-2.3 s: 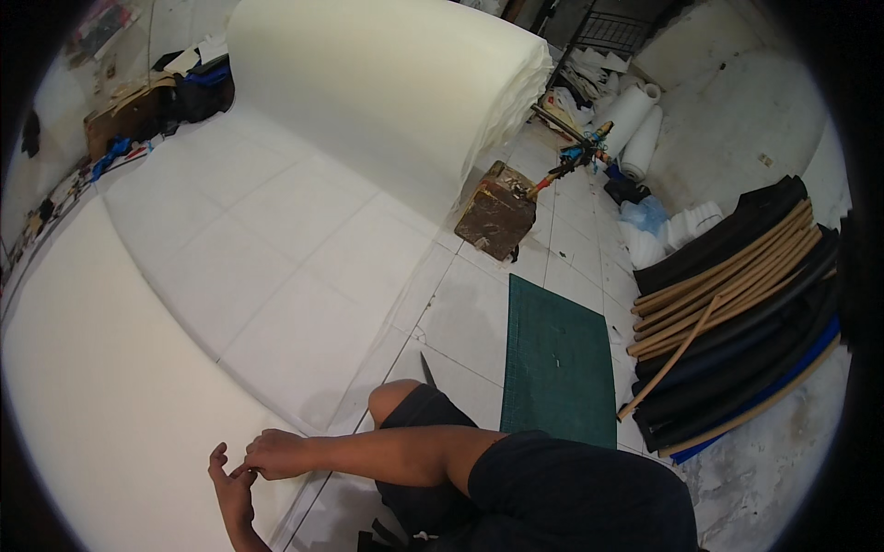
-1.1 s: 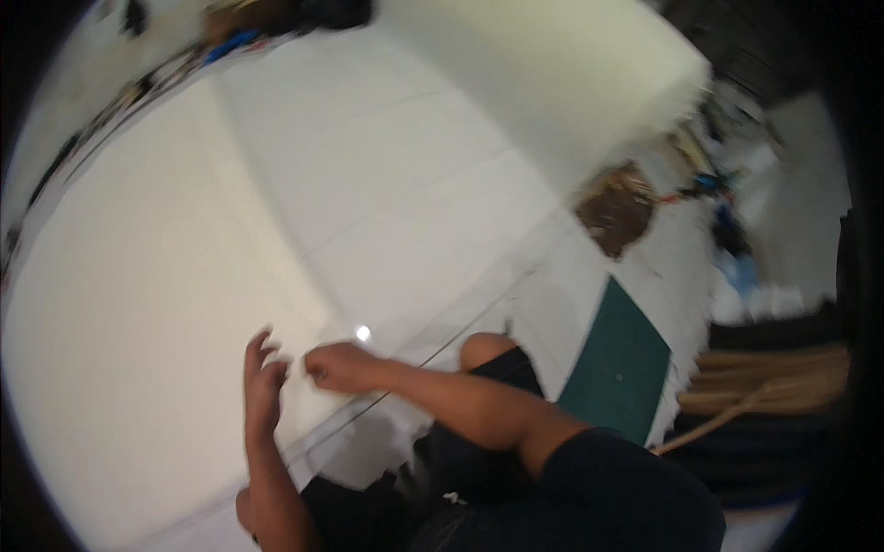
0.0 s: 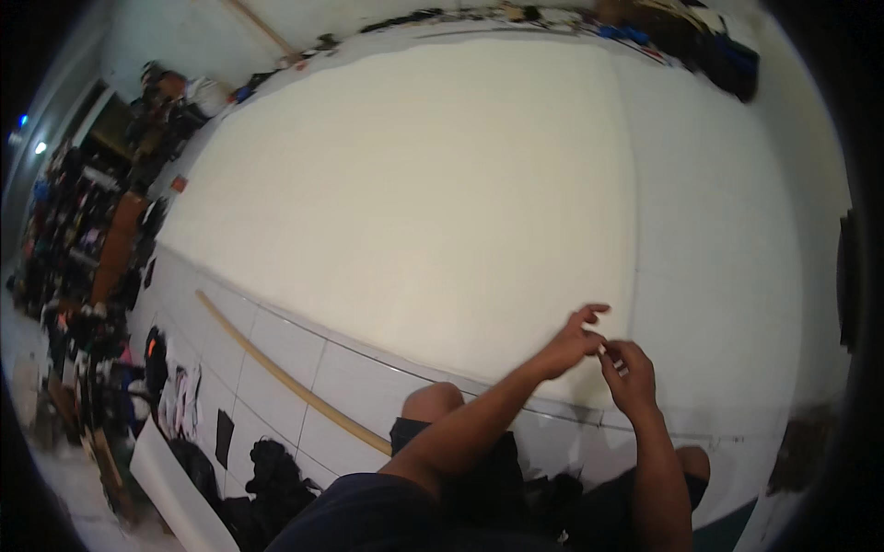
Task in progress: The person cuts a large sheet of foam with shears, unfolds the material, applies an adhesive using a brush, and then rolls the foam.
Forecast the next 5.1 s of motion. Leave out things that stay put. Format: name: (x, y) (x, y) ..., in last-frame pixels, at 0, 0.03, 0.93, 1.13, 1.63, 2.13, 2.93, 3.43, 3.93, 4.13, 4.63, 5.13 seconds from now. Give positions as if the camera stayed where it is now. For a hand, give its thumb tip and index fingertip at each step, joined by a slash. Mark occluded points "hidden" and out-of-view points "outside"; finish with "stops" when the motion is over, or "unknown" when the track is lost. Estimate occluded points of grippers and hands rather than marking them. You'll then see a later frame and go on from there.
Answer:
left hand: (596, 343)/(606, 308) (596, 344)/(606, 310) (599, 353)/(604, 325) (601, 358)/(608, 331) (604, 360)/(607, 334) (605, 364)/(605, 340) (607, 363)/(608, 341) (608, 361)/(609, 337) (610, 361)/(611, 339) (610, 362)/(609, 338) (609, 363)/(610, 343) (611, 358)/(607, 334)
right hand: (605, 359)/(606, 348) (603, 361)/(605, 351) (589, 377)/(593, 372) (588, 379)/(592, 373) (585, 386)/(589, 378) (583, 390)/(590, 383) (584, 388)/(592, 381) (585, 388)/(592, 381) (584, 387)/(592, 379) (583, 388)/(590, 381) (583, 389)/(591, 379) (582, 382)/(590, 374)

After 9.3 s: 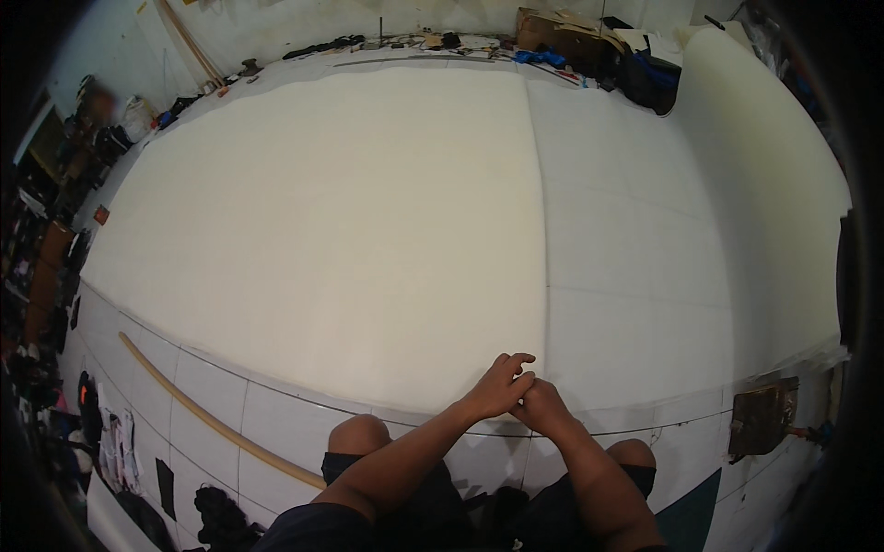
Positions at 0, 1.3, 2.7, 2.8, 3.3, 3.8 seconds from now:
left hand: (530, 376)/(530, 359) (531, 375)/(527, 354) (478, 334)/(478, 296) (481, 336)/(483, 298) (488, 341)/(483, 296) (412, 306)/(398, 277)
right hand: (507, 404)/(510, 392) (510, 399)/(509, 387) (491, 433)/(494, 433) (493, 413)/(499, 411) (499, 397)/(503, 393) (503, 395)/(508, 389)

